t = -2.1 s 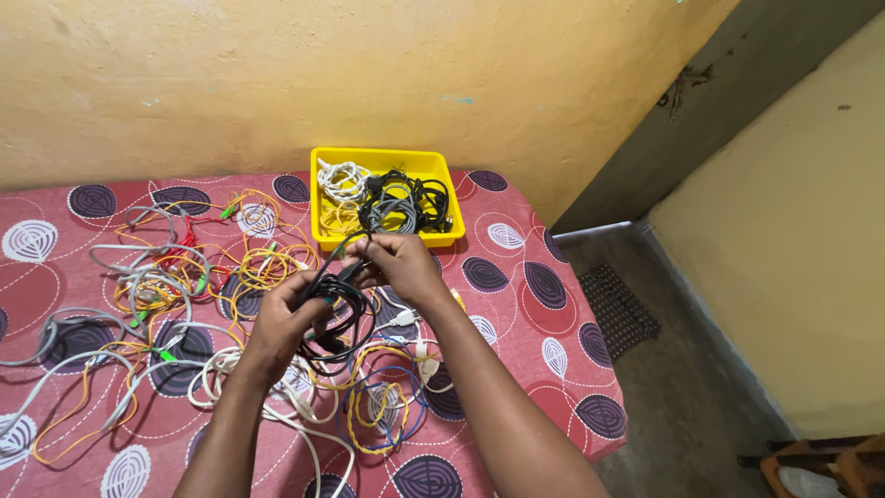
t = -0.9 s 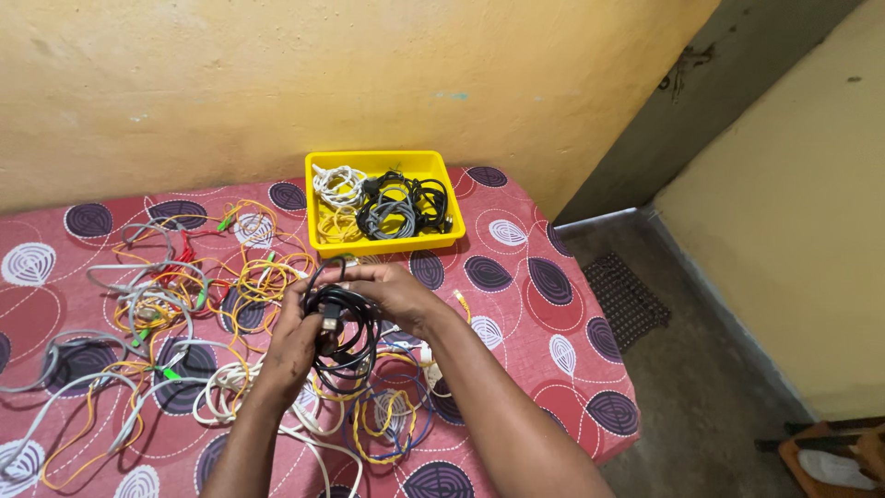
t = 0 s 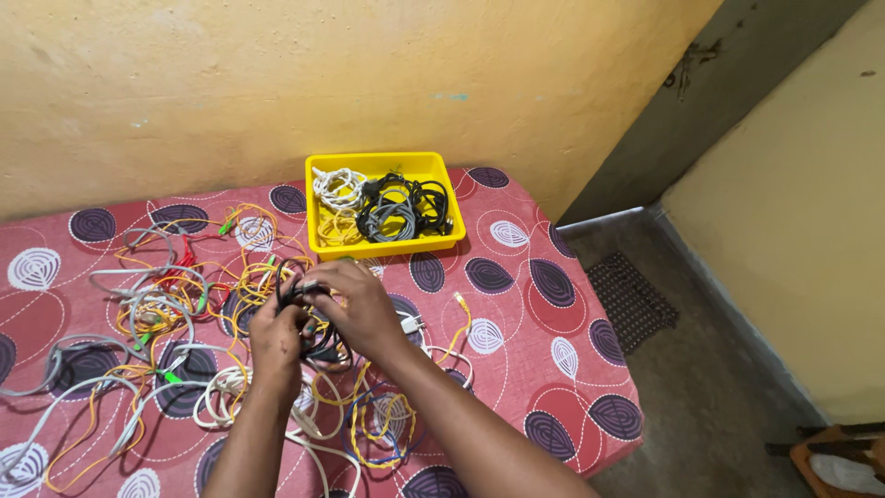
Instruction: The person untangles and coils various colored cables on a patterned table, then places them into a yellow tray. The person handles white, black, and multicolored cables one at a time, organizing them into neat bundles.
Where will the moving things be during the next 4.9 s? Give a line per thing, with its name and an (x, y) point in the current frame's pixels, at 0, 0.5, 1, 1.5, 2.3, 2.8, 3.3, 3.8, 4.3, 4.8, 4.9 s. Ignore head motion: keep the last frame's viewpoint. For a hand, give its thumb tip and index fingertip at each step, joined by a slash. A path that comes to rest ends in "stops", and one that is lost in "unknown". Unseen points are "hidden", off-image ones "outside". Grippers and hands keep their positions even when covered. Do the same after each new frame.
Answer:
black coiled USB cable: (315, 324) (318, 337) (327, 343) (303, 330) (324, 346) (340, 346) (347, 352) (347, 343) (332, 346) stops
left hand: (298, 312)/(303, 284) (301, 333)/(309, 298) (296, 313)/(313, 310) (260, 291)/(289, 282) (312, 309)/(317, 335) (333, 307)/(340, 323) (339, 295)/(346, 315) (338, 315)/(346, 322) (323, 315)/(333, 323) (318, 318)/(326, 323) (318, 316)/(325, 321)
right hand: (314, 301)/(305, 281) (383, 225)/(375, 221) (341, 246)/(330, 249) (310, 291)/(293, 282) (348, 246)/(337, 258) (357, 254)/(328, 264) (344, 274)/(328, 292) (374, 259)/(359, 270) (350, 283)/(331, 294) (343, 286)/(322, 296) (343, 286)/(322, 292)

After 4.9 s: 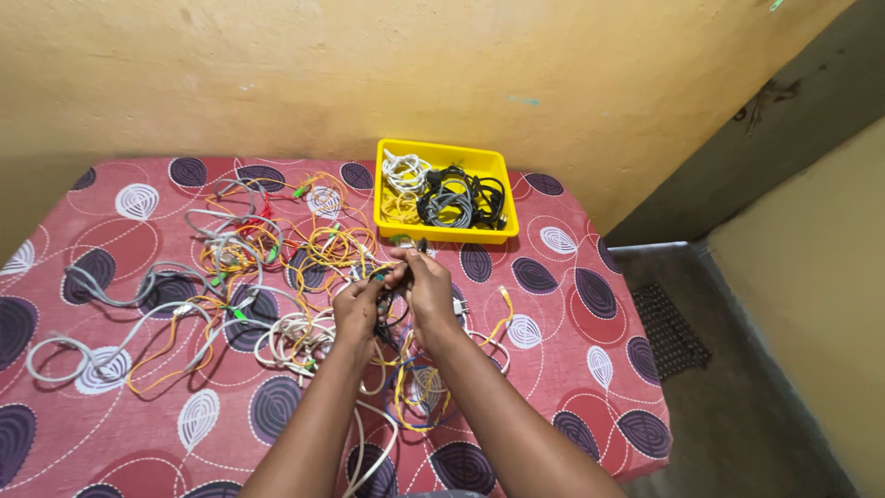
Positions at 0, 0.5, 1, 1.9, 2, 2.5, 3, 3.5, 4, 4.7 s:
black coiled USB cable: (389, 307) (376, 300) (373, 269) (386, 299) (393, 299) (400, 304) (401, 317) (401, 332) (422, 307) (431, 287)
left hand: (381, 278)/(386, 284) (375, 278)/(381, 281) (381, 249)/(375, 248) (393, 286)/(387, 274) (397, 286)/(387, 268) (402, 321)/(393, 305) (404, 339)/(395, 323) (400, 335)/(394, 318) (429, 318)/(420, 300) (427, 316)/(421, 297)
right hand: (412, 252)/(393, 255) (382, 245)/(363, 243) (377, 225)/(367, 226) (402, 257)/(403, 258) (408, 256)/(407, 255) (407, 288)/(407, 289) (405, 307)/(409, 314) (410, 305)/(412, 310) (431, 293)/(429, 291) (437, 285)/(435, 286)

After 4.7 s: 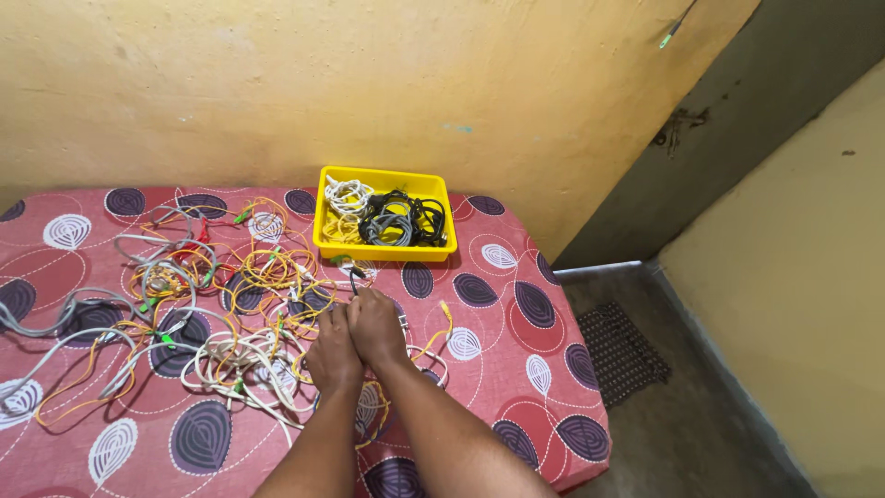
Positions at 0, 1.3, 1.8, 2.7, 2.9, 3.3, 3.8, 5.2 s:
black coiled USB cable: (351, 302) (364, 349) (355, 346) (321, 338) (317, 341) (294, 338) (287, 314) (293, 314)
left hand: (350, 331)/(343, 312) (366, 366)/(360, 345) (365, 355)/(353, 315) (324, 331)/(317, 317) (313, 328)/(307, 317) (280, 329)/(275, 295) (267, 292)/(269, 274) (286, 294)/(281, 288)
right hand: (355, 299)/(355, 300) (388, 293)/(376, 291) (356, 297)/(346, 305) (323, 288)/(315, 288) (316, 287)/(313, 293) (300, 299)/(299, 308) (308, 291)/(297, 308) (303, 294)/(305, 304)

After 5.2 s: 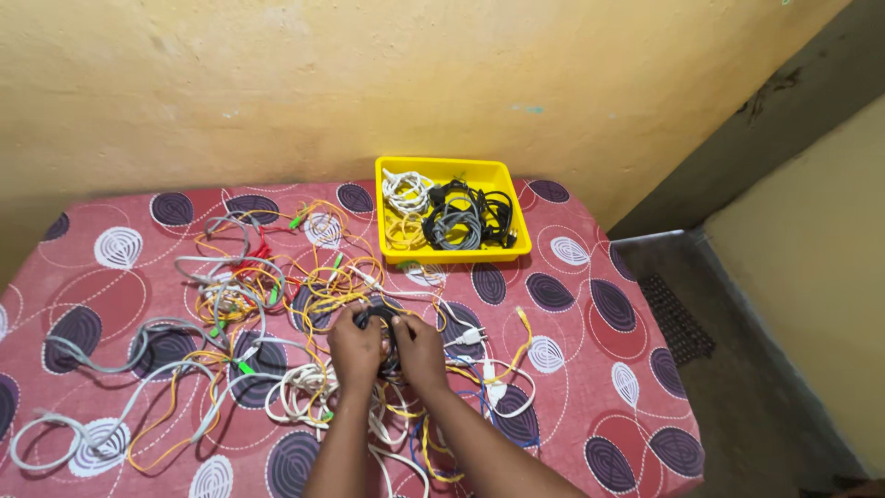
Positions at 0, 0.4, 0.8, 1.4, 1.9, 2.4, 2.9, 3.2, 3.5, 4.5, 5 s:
black coiled USB cable: (384, 340) (392, 341) (390, 346) (397, 346) (391, 344) (381, 336) (377, 322) (382, 320) (381, 329) (380, 382) (378, 343)
left hand: (375, 318)/(366, 310) (378, 318)/(368, 309) (381, 321)/(369, 313) (384, 324)/(371, 314) (383, 319)/(373, 313) (374, 311)/(366, 309) (377, 301)/(369, 306) (384, 290)/(382, 304) (378, 288)/(379, 303) (381, 354)/(384, 350) (377, 327)/(379, 311)
right hand: (395, 319)/(394, 327) (399, 322)/(396, 333) (399, 326)/(396, 326) (406, 328)/(403, 326) (402, 323)/(400, 321) (386, 327)/(393, 320) (381, 322)/(380, 309) (389, 307)/(392, 314) (393, 296)/(395, 319) (399, 285)/(395, 310) (394, 283)/(388, 299)

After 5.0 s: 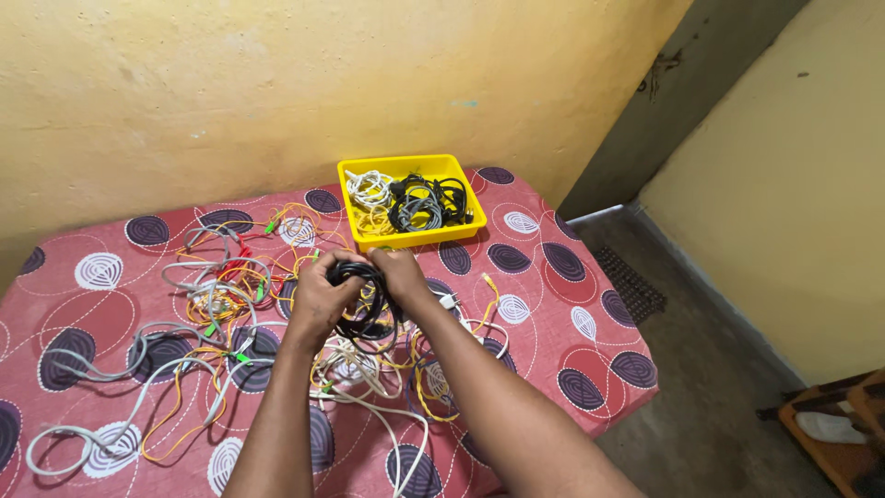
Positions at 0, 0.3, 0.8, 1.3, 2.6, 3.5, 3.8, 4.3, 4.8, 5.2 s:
black coiled USB cable: (365, 300) (367, 323) (366, 313) (348, 289) (374, 308) (385, 323) (375, 312) (384, 317) (370, 312) (376, 317)
left hand: (363, 280)/(363, 266) (371, 300)/(380, 285) (359, 283)/(362, 263) (334, 263)/(327, 263) (350, 289)/(362, 270) (378, 307)/(368, 297) (359, 296)/(346, 285) (372, 291)/(362, 275) (351, 294)/(338, 281) (363, 308)/(356, 296)
right hand: (372, 251)/(369, 267) (363, 251)/(365, 273) (353, 252)/(349, 263) (347, 233)/(351, 237) (371, 277)/(381, 302) (376, 271)/(365, 267) (380, 285)/(369, 283) (372, 288)/(362, 297) (366, 301)/(357, 300) (375, 315)/(367, 296)

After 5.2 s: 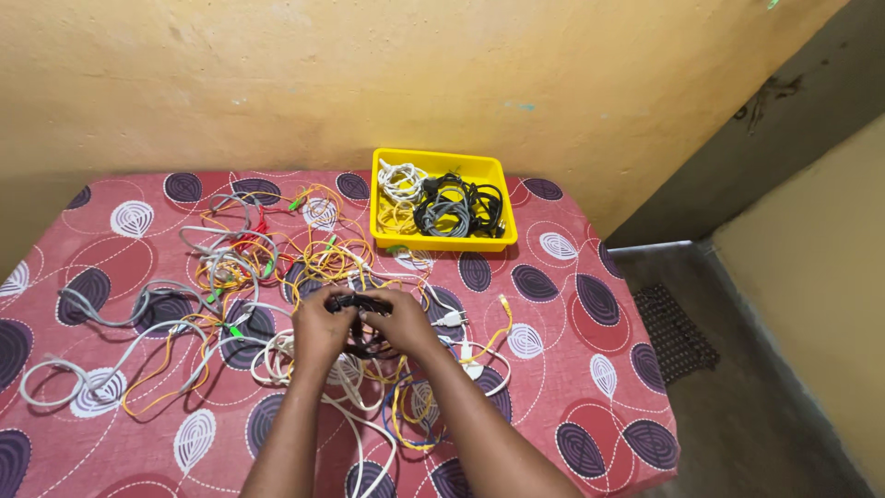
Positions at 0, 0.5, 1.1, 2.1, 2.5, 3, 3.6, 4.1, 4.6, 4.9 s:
black coiled USB cable: (362, 321) (362, 320) (339, 319) (351, 313) (359, 315) (360, 313) (358, 317) (359, 316) (366, 310) (358, 310)
left hand: (351, 309)/(347, 295) (359, 308)/(358, 307) (324, 302)/(322, 297) (349, 305)/(343, 284) (352, 309)/(351, 290) (354, 302)/(347, 291) (357, 306)/(347, 303) (352, 302)/(343, 298) (360, 299)/(359, 302) (353, 293)/(351, 308)
right hand: (361, 319)/(358, 297) (370, 312)/(382, 302) (345, 319)/(350, 302) (364, 303)/(358, 294) (364, 312)/(367, 303) (366, 302)/(367, 295) (365, 308)/(369, 297) (367, 311)/(362, 296) (378, 299)/(380, 287) (367, 300)/(375, 286)

